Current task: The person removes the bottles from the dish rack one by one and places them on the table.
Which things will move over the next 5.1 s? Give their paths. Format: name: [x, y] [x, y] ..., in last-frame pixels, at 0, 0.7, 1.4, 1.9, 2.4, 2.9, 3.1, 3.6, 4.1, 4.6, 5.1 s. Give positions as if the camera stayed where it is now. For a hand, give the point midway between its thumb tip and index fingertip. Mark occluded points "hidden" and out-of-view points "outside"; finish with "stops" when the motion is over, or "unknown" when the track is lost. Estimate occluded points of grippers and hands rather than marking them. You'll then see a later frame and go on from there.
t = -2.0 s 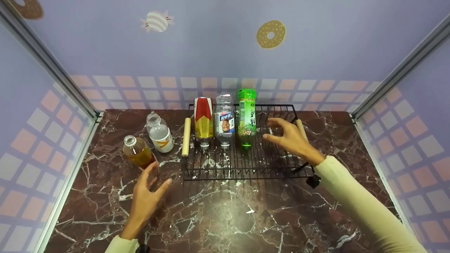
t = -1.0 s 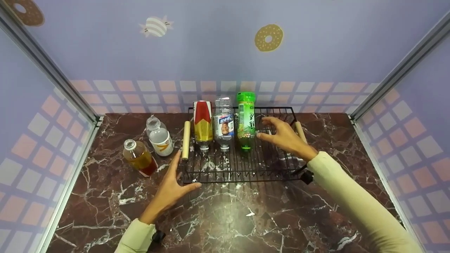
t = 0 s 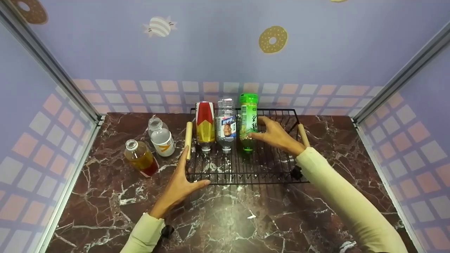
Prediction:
green tea bottle: [248, 122] [249, 122] [254, 117] [259, 120] [265, 126] [269, 137] [269, 142] [265, 157] [264, 168] [260, 173] [255, 178]
right hand: [251, 124] [250, 123] [254, 120] [260, 124] [266, 132] [271, 144] [272, 149] [272, 165] [271, 175] [269, 179] [264, 182]

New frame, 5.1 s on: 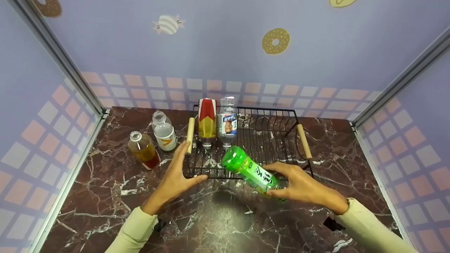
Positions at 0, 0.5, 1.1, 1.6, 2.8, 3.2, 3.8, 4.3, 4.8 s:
green tea bottle: [253, 173] [249, 180] [248, 189] [247, 194] [242, 197] [232, 191] [202, 174] [182, 170] [160, 168]
left hand: [196, 156] [217, 167] [233, 181] [237, 191] [234, 196] [223, 191] [197, 178] [178, 173] [158, 170]
right hand: [262, 178] [260, 183] [257, 188] [255, 191] [250, 194] [254, 184] [257, 169] [258, 162] [259, 157]

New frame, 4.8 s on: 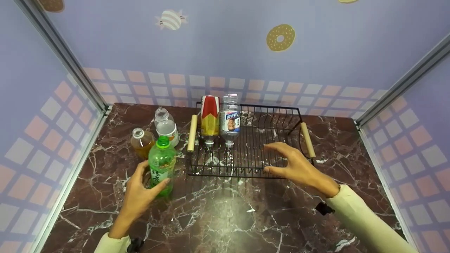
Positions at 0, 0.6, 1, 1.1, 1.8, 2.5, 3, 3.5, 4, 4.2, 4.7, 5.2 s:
green tea bottle: [162, 165] [143, 165] [138, 165] stops
left hand: [161, 167] [144, 166] [138, 165] [138, 164] [137, 166] [136, 170] [138, 184] [161, 182] [180, 170] [185, 164] [195, 153] [198, 151]
right hand: [262, 155] [262, 155] [262, 155] [262, 155] [262, 155] [264, 152] [268, 150] [268, 149] [268, 147] [268, 147] [264, 142] [260, 138]

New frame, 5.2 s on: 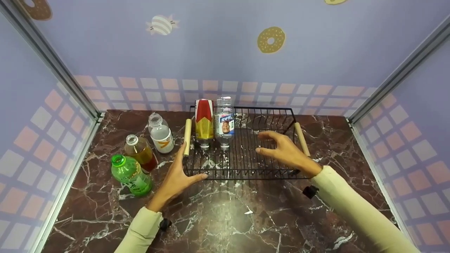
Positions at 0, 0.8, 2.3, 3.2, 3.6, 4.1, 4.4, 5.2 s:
clear water bottle with blue portrait label: [224, 122] [224, 122] [224, 122] [225, 121] [231, 117] [247, 123] [255, 130] [262, 147]
right hand: [254, 139] [239, 129] [228, 124] [228, 124] [232, 122] [248, 132] [256, 139] [265, 158]

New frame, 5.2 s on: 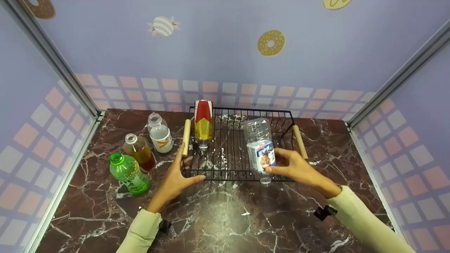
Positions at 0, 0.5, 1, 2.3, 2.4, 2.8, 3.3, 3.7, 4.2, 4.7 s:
clear water bottle with blue portrait label: [260, 149] [257, 155] [255, 158] [246, 174] [245, 176] [244, 183] [246, 188] [249, 191] [247, 194] [246, 195]
left hand: [192, 156] [192, 156] [190, 157] [220, 165] [222, 165] [224, 168] [232, 182] [238, 188] [242, 193] [243, 196]
right hand: [263, 160] [263, 165] [263, 166] [258, 176] [258, 177] [258, 183] [260, 184] [260, 186] [255, 189] [254, 188]

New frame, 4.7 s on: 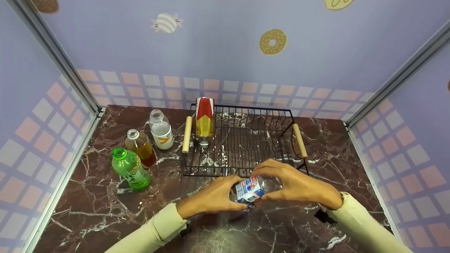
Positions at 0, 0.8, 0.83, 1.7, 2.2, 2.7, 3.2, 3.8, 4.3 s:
clear water bottle with blue portrait label: [246, 191] [247, 193] [246, 193] [217, 195] [194, 192] [172, 182] [166, 170] [167, 156] [163, 152]
left hand: [244, 192] [241, 195] [241, 195] [213, 197] [192, 195] [171, 185] [165, 173] [164, 157] [160, 153]
right hand: [254, 185] [258, 167] [259, 167] [257, 159] [256, 151] stops

